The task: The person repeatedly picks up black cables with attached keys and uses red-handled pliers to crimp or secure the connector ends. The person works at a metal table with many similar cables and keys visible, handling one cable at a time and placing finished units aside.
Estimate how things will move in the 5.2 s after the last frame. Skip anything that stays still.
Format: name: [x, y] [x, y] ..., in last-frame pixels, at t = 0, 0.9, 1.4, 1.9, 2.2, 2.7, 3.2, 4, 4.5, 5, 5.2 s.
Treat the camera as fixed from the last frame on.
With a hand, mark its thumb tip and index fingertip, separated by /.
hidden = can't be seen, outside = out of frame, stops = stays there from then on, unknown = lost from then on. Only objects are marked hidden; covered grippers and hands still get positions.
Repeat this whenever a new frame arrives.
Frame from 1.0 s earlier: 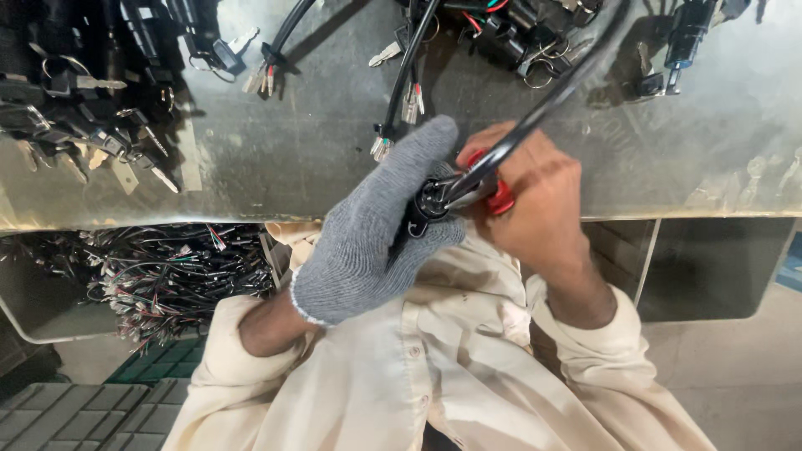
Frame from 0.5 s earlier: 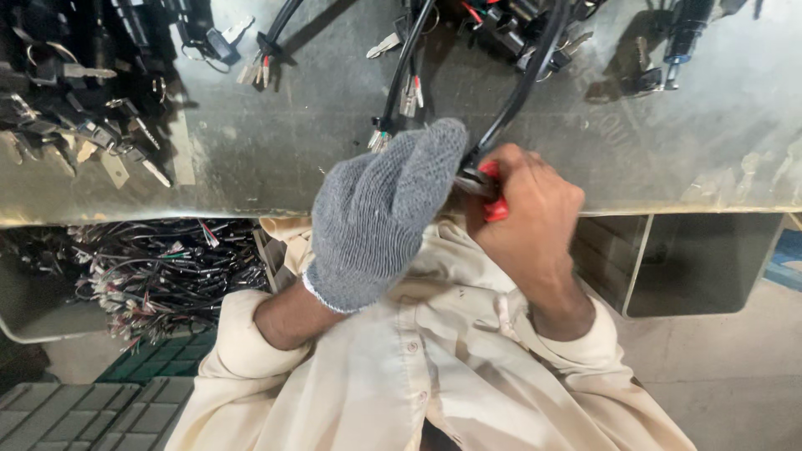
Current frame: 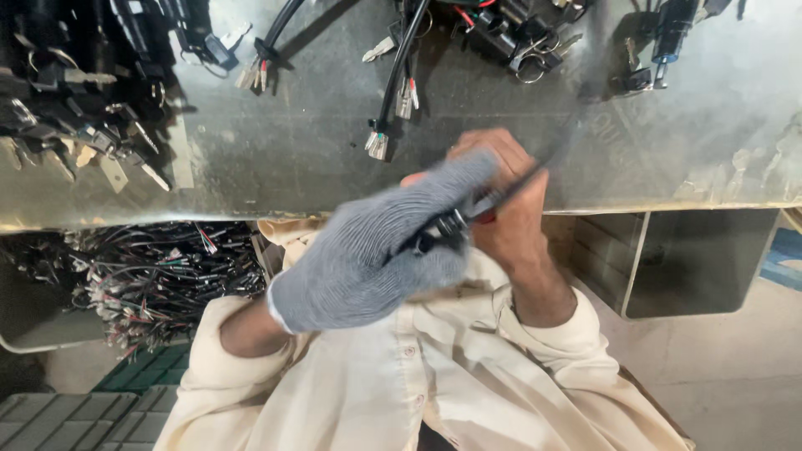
red-handled pliers: [484, 213] [510, 110] stops
black ignition switch with cable, keys and white connector: hidden hidden hidden [462, 213] [465, 225] [371, 201] [570, 325] [441, 186] [451, 178] [455, 155] [469, 151]
left hand: [456, 252]/[464, 160] [233, 64]/outside [327, 102]/[269, 13] [470, 255]/[486, 249] [443, 228]/[461, 200] [396, 215]/[420, 197] [557, 352]/[555, 325] [447, 182]/[438, 150] [455, 193]/[426, 101] [445, 171]/[409, 75] [452, 186]/[426, 98]

